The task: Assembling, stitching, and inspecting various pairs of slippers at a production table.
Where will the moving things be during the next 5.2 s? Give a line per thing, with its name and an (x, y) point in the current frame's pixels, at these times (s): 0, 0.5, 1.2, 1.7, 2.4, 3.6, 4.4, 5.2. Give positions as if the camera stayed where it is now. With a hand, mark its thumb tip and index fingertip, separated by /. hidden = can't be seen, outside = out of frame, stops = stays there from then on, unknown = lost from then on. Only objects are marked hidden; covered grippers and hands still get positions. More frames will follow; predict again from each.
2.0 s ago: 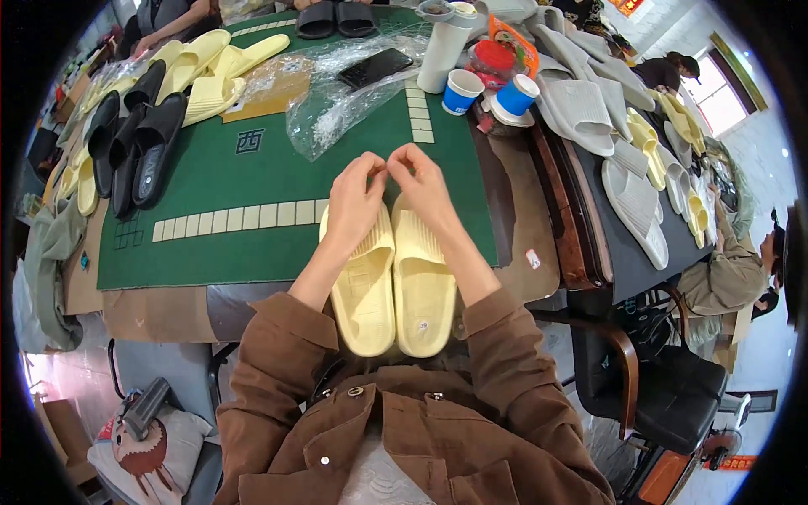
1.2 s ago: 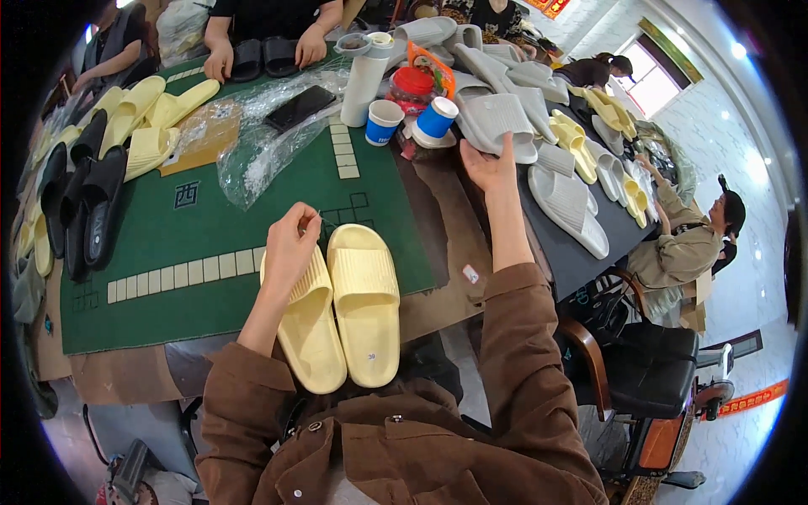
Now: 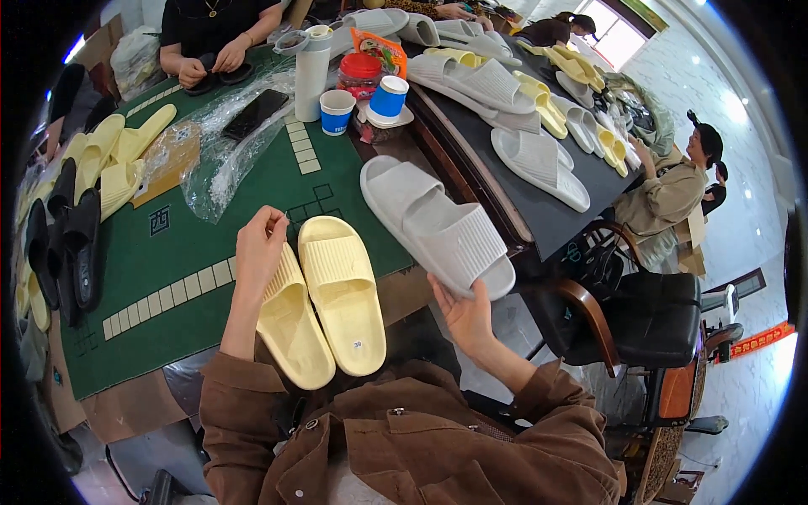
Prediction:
pair of yellow slippers: (318, 299) (318, 299) (309, 299) (311, 298) (294, 305) (61, 296) (66, 311) (66, 311)
nested pair of gray slippers: (436, 227) (406, 218) stops
gray slipper: (448, 77) (448, 77) (454, 77) (455, 163) (419, 168) (432, 165) (279, 230) (133, 292)
gray slipper with size sticker: (492, 88) (492, 88) (493, 91) (517, 173) (473, 176) (481, 170) (368, 228) (247, 321)
left hand: (282, 220)/(280, 222) (301, 299)/(292, 255) (337, 338)/(326, 297) (342, 332)/(326, 293) (316, 337)/(304, 300) (75, 307)/(61, 302) (267, 283)/(263, 242) (119, 321)/(142, 270)
right hand: (477, 274)/(449, 266) (466, 250)/(438, 260) (512, 115)/(518, 85) (565, 223)/(564, 176) (465, 254)/(454, 214) (502, 223)/(491, 197) (447, 252)/(428, 214) (359, 333)/(322, 323)

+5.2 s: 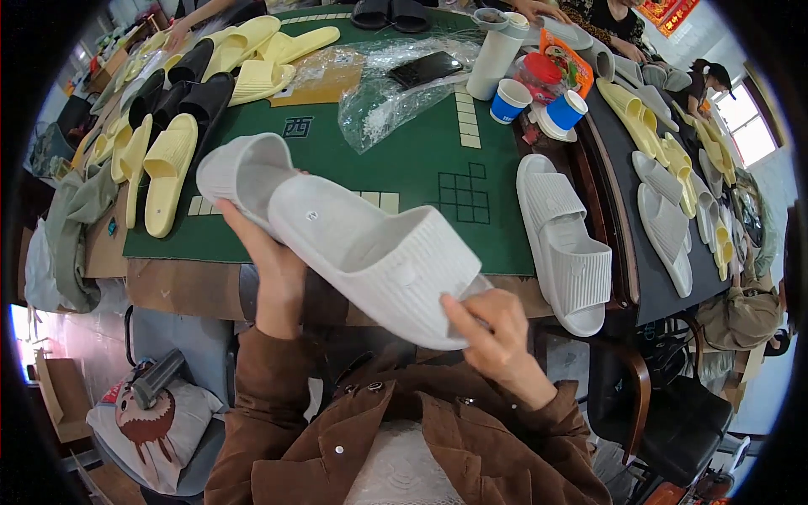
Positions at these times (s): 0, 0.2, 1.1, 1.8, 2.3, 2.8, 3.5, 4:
gray slipper: (250, 183) (272, 206) (375, 259) (406, 250) stops
gray slipper with size sticker: (379, 261) (440, 259) (438, 274) (470, 253) stops
left hand: (220, 203)/(267, 166) (221, 194)/(271, 177) (353, 252)/(351, 209) (390, 258)/(357, 210) (414, 256)/(404, 204) (412, 257)/(404, 208) (369, 180)/(367, 151) (389, 137)/(392, 117)
right hand: (469, 318)/(449, 295) (529, 282)/(502, 260) (461, 265)/(453, 207) (463, 231)/(444, 190) (391, 137)/(380, 132) (377, 140)/(373, 138) (376, 131)/(376, 127) (368, 128)/(372, 125)

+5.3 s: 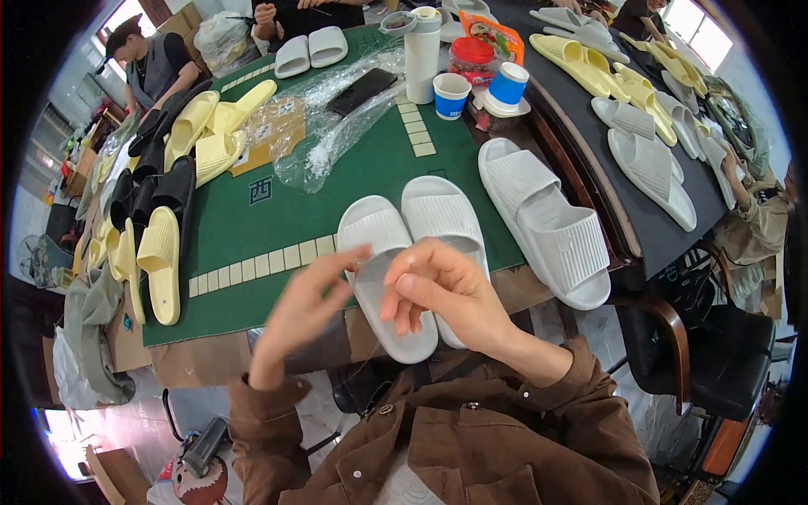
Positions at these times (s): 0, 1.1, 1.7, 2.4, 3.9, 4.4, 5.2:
gray slipper: (383, 269) (383, 269) (383, 269) (383, 269) (375, 286) stops
gray slipper with size sticker: (448, 246) (448, 246) (448, 246) (448, 246) (447, 270) stops
thin clear plastic tie: (383, 268) (511, 270) (506, 269) (494, 347) (387, 204) hidden hidden
left hand: (347, 286)/(361, 242) (299, 322)/(307, 286) (310, 311)/(306, 298) (415, 345)/(409, 312) (430, 294)/(398, 287) (428, 300)/(394, 291) (438, 300)/(395, 268)
right hand: (402, 284)/(388, 281) (531, 253)/(524, 243) (525, 256)/(523, 248) (491, 275)/(480, 260) (428, 271)/(426, 260) (431, 280)/(438, 269) unknown

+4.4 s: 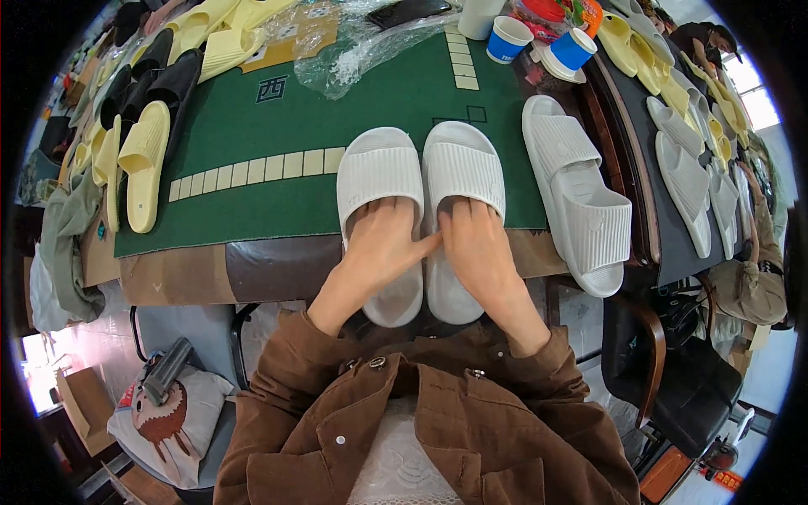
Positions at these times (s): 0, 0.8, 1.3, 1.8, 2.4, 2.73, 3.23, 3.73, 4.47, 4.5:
left hand: (438, 242)/(400, 224) (448, 244)/(407, 199) (447, 240)/(409, 196) (431, 239)/(410, 193) (454, 254)/(409, 188) (451, 246)/(410, 193) (447, 243)/(410, 193) (447, 242)/(414, 195) (446, 230)/(414, 204) (446, 230)/(414, 204)

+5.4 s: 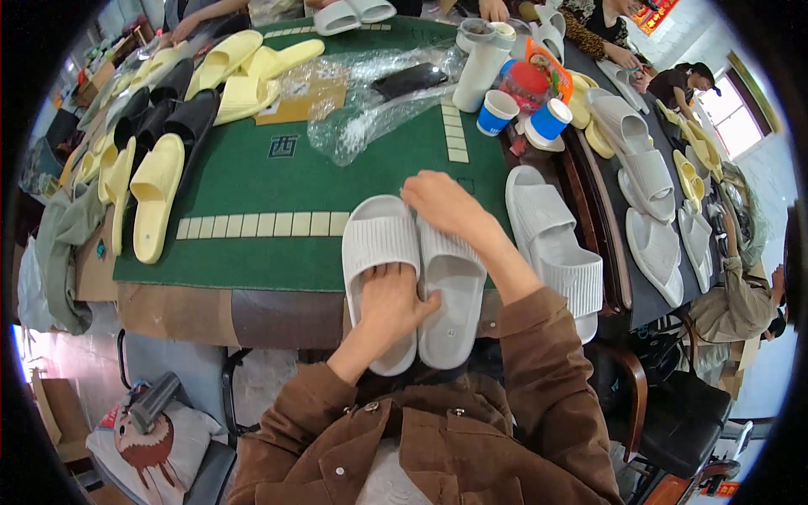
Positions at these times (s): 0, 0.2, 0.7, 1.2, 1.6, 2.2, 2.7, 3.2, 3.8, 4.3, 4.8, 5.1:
thin clear plastic tie: (408, 202) (408, 196) (414, 182) (415, 175) (416, 170) (416, 170) (413, 171) (417, 172) (411, 176) (407, 175) (416, 178) (414, 172)
left hand: (434, 292)/(406, 269) (433, 296)/(405, 271) (396, 199)/(393, 184) (408, 176)/(409, 178) (410, 178)/(409, 178) (409, 173)/(412, 174) (407, 174)/(409, 174) (408, 175)/(409, 175) (405, 178)/(406, 178) (403, 176)/(403, 178) (406, 183)/(408, 185) (408, 181)/(408, 182)
right hand: (408, 194)/(414, 198) (408, 185)/(413, 194) (418, 163)/(423, 170) (431, 159)/(427, 161) (432, 163)/(429, 163) (427, 167)/(420, 162) (424, 169)/(415, 164) (423, 169)/(416, 164) (416, 173)/(418, 173) stops

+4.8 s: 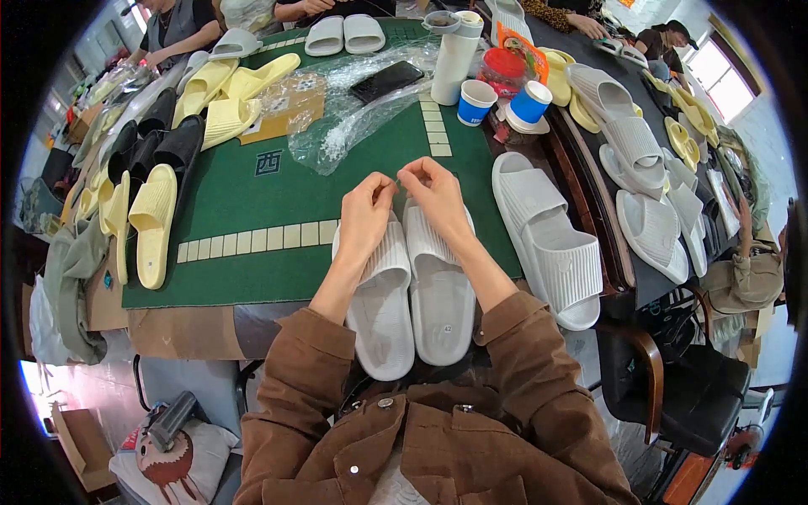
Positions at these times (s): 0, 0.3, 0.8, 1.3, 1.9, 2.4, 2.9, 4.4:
thin clear plastic tie: (398, 182) (395, 175) (413, 174) (413, 174) (414, 174) (399, 174) (414, 159) (422, 175)
right hand: (402, 173)/(403, 176) (398, 174)/(402, 177) (425, 152)/(425, 157) (417, 157)/(421, 157) (409, 161)/(414, 162) (404, 159)/(407, 160) (425, 146)/(427, 145) (512, 335)/(509, 328)

